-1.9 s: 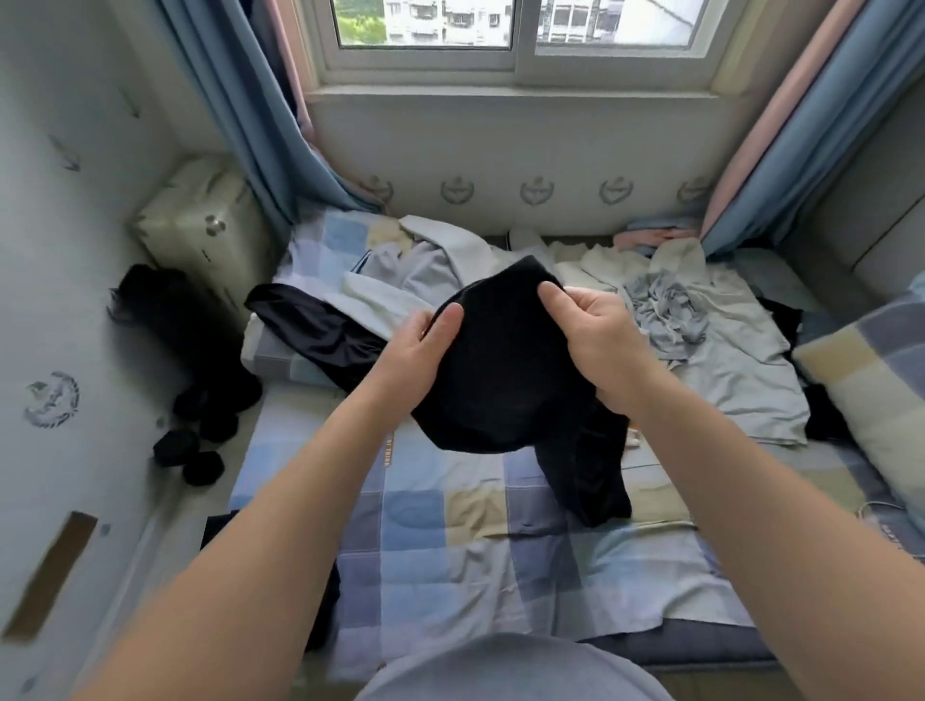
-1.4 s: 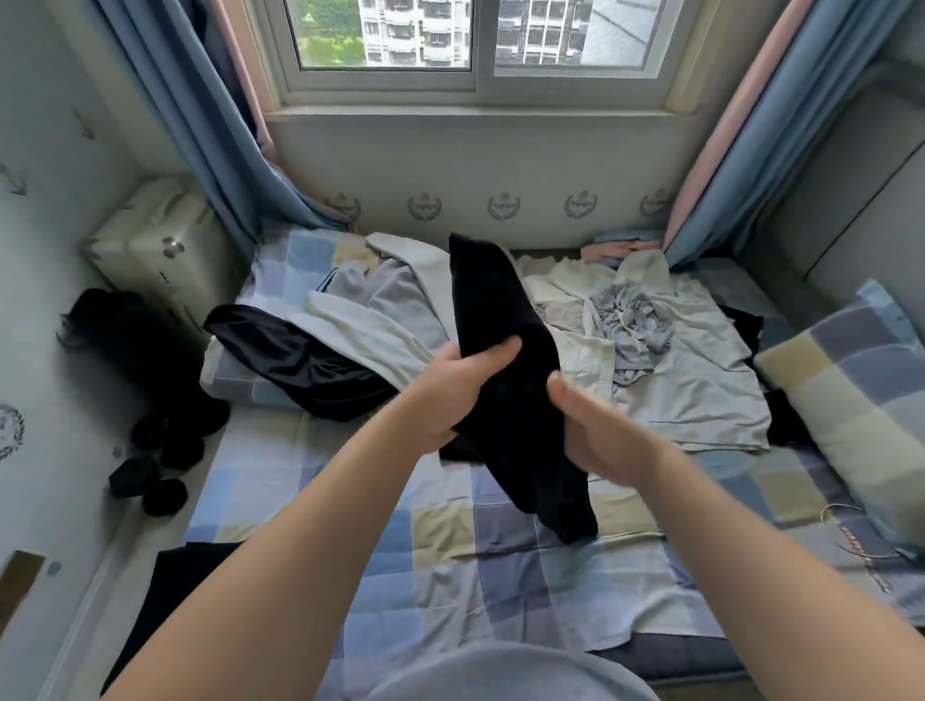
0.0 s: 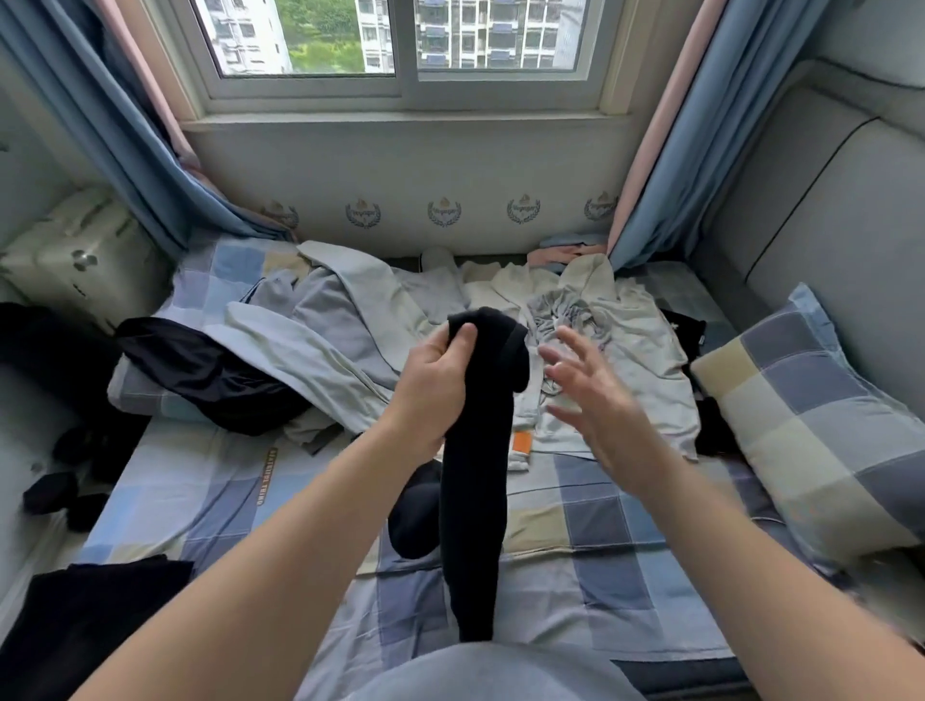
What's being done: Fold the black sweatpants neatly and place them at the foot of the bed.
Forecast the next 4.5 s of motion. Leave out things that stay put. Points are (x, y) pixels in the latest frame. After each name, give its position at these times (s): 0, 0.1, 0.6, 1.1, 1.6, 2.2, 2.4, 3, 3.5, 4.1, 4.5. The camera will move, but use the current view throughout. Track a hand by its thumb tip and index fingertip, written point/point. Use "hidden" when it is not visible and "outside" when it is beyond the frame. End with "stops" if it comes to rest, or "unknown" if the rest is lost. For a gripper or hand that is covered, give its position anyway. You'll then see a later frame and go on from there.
black sweatpants with white drawstring: (474, 448) (471, 453) (520, 463) (490, 475) (532, 479) (508, 438) (497, 441) (496, 486) (570, 431) (469, 507) (542, 468)
left hand: (470, 326)/(495, 330) (478, 310)/(504, 313) (519, 403)/(510, 392) (488, 355)/(500, 370) (477, 372)/(479, 370) (443, 388)/(459, 389) (469, 365)/(486, 369) (430, 384)/(430, 378) (464, 399)/(465, 416) (480, 367)/(487, 392) (402, 352)/(407, 355)
right hand: (552, 363)/(551, 331) (476, 444)/(481, 406) (559, 351)/(539, 351) (536, 409)/(565, 367) (554, 384)/(544, 367) (677, 373)/(670, 366) (601, 411)/(634, 355) (525, 403)/(508, 416) (614, 348)/(603, 367) (497, 440)/(479, 388) (520, 347)/(526, 378)

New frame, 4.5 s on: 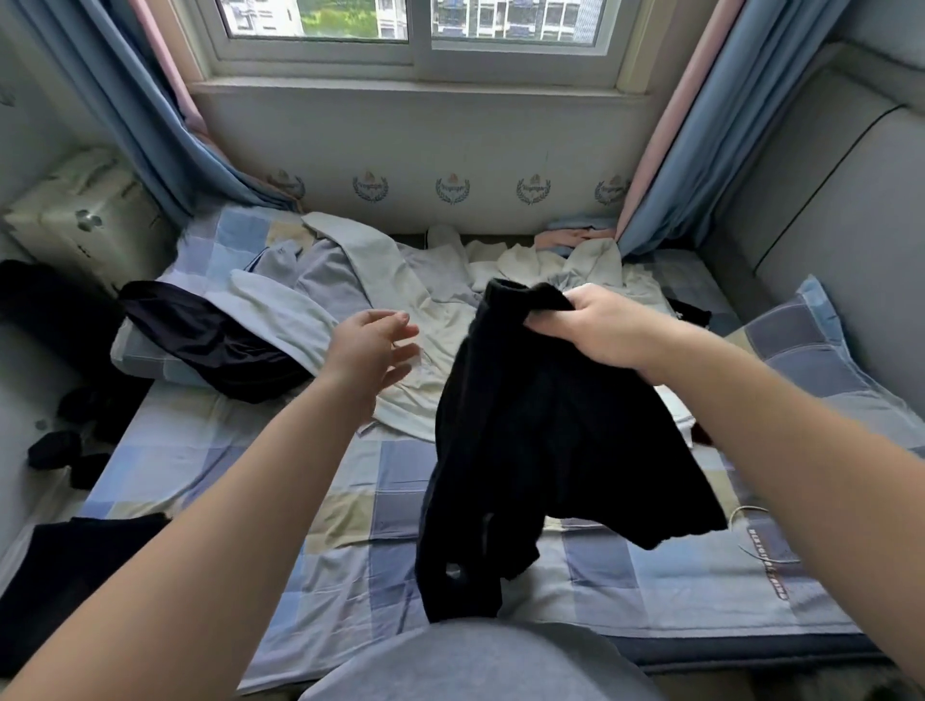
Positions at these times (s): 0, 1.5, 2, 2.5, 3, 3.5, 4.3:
black sweatpants with white drawstring: (535, 434) (422, 430) (466, 455) (477, 478) (474, 440) (433, 234) outside
left hand: (402, 317)/(406, 320) (429, 320)/(433, 310) (412, 368)/(417, 364) (341, 420)/(372, 419) (382, 381)/(369, 343) outside outside
right hand: (519, 313)/(524, 345) (496, 360)/(490, 356) (538, 343)/(531, 349) (629, 389)/(602, 392) (599, 351)/(606, 308) outside outside

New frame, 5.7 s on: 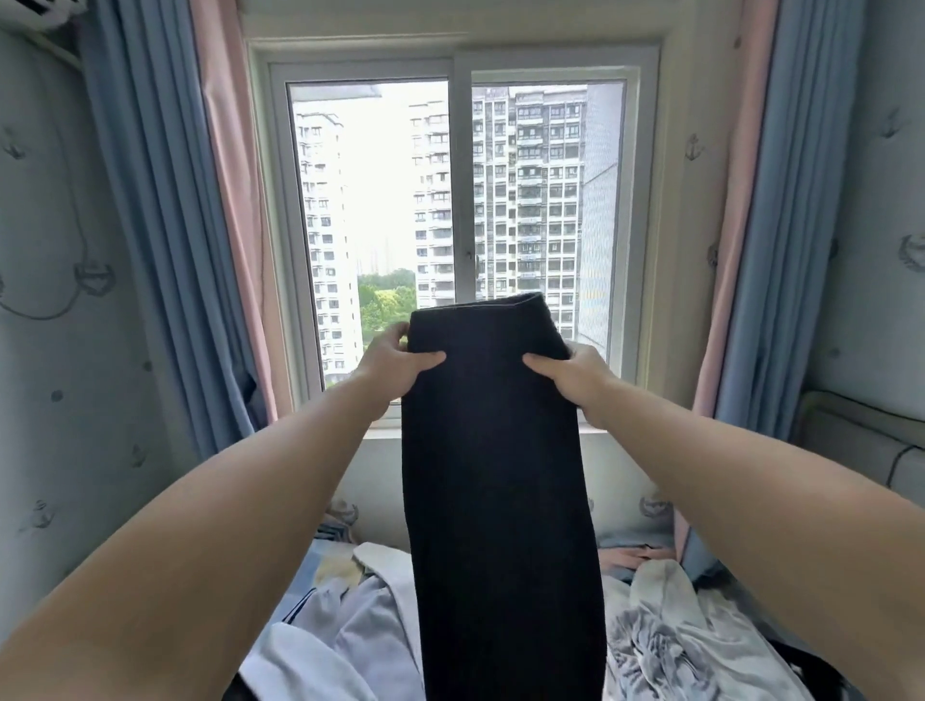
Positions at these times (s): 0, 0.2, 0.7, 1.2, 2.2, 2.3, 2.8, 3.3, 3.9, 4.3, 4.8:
black sweatpants with white drawstring: (502, 520) (486, 481) (476, 502) outside outside outside outside outside outside outside outside
left hand: (445, 354)/(432, 333) (424, 300)/(415, 278) (387, 357)/(379, 322) (399, 583)/(376, 489) (427, 696)/(423, 698) (430, 697)/(425, 688) outside outside outside outside unknown
right hand: (524, 358)/(525, 354) (511, 296)/(518, 283) (519, 349)/(528, 325) (725, 558)/(719, 509) (484, 693)/outside (487, 692)/(488, 696) outside outside outside outside unknown

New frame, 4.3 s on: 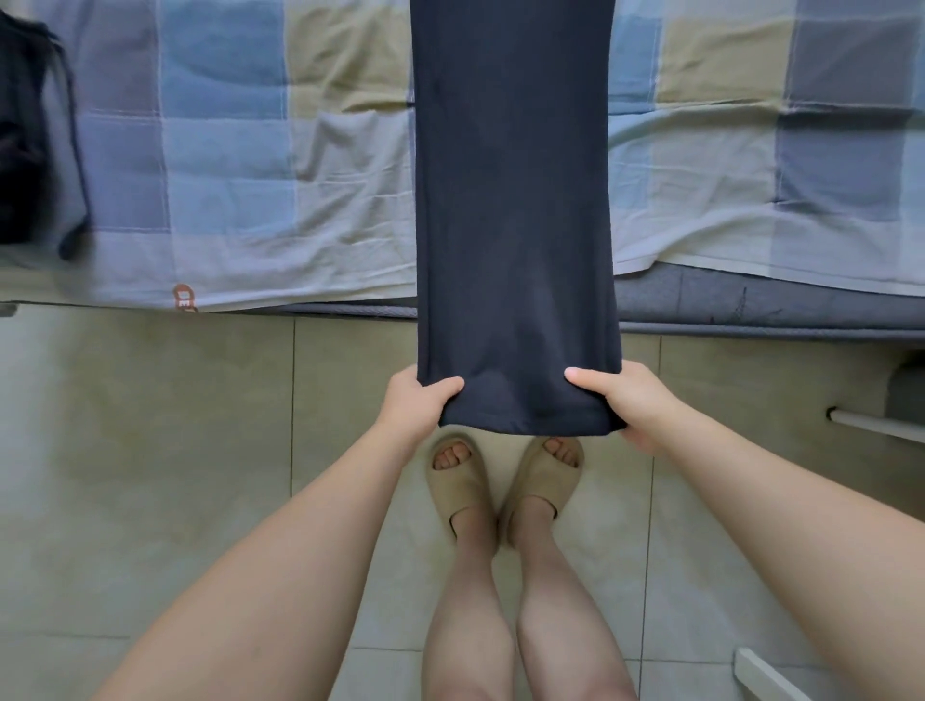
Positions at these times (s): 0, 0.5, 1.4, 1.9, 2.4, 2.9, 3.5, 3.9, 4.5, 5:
black sweatpants with white drawstring: (515, 195) (535, 194) (677, 435) (573, 48) (539, 105) (529, 111) (532, 151) (547, 52) outside (530, 21)
left hand: (459, 382)/(458, 371) (424, 581)/(426, 564) outside outside outside (476, 132)/(421, 127) (477, 333)/(469, 332) (457, 203)/(457, 232) outside outside
right hand: (562, 373)/(568, 363) (698, 562)/(698, 538) unknown

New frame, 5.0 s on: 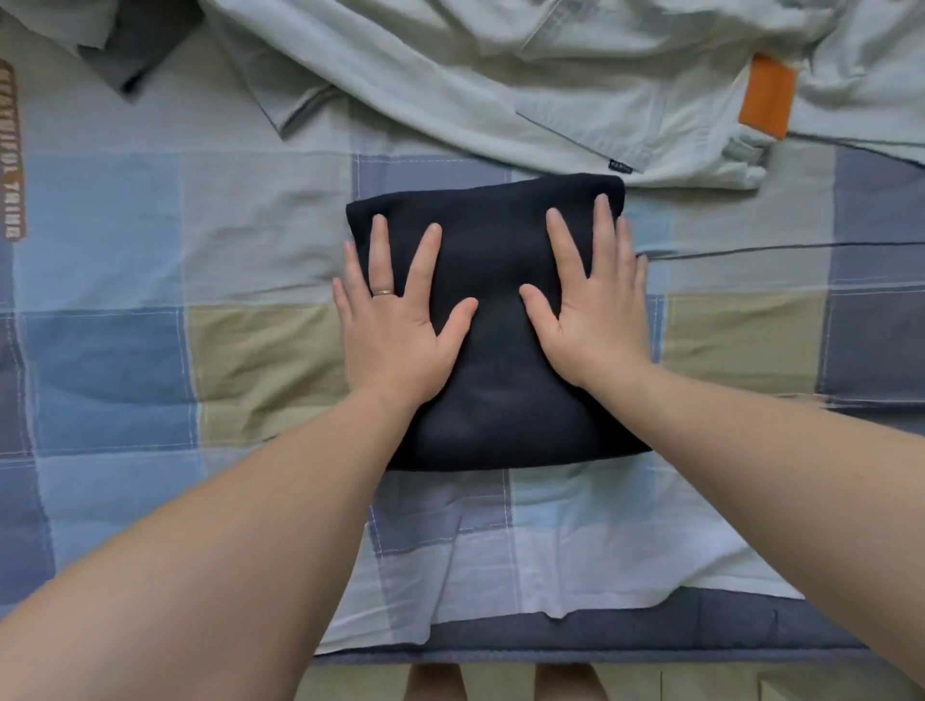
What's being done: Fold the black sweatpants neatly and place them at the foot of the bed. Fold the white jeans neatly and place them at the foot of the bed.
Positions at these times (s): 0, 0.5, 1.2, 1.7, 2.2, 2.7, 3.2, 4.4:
black sweatpants with white drawstring: (499, 325) (494, 322) outside hidden hidden outside outside outside
left hand: (468, 300)/(430, 230) (438, 281)/(359, 236) (382, 664)/(343, 573) unknown
right hand: (528, 287)/(553, 215) (538, 276)/(606, 244) outside/(857, 612) unknown

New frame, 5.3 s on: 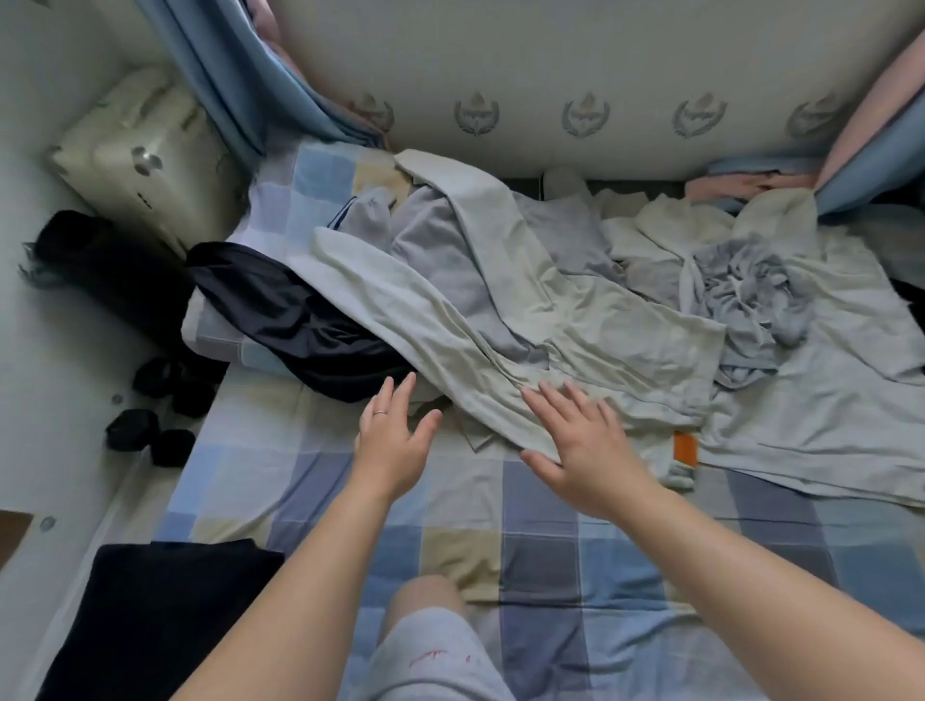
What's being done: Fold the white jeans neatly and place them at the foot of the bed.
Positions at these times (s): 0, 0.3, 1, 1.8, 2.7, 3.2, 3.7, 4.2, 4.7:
white jeans with orange patch: (571, 340) (571, 340) (533, 334) (583, 360) (559, 377) (549, 357) (507, 343) (596, 350) (905, 454)
shiny black garment: (296, 325) (296, 325) (300, 324) (432, 451) (384, 429) (389, 369) stops
left hand: (435, 410)/(413, 372) (354, 335)/(340, 314) (355, 307)/(367, 303) (477, 424)/(441, 436) (369, 297)/(388, 290) (354, 279)/(348, 184) (344, 73)/(393, 113) unknown
right hand: (521, 443)/(522, 382) (403, 347)/(417, 318) (372, 311)/(371, 311) (510, 421)/(511, 450) (524, 309)/(507, 364) (418, 177)/(366, 204) (449, 95)/(503, 112) outside unknown

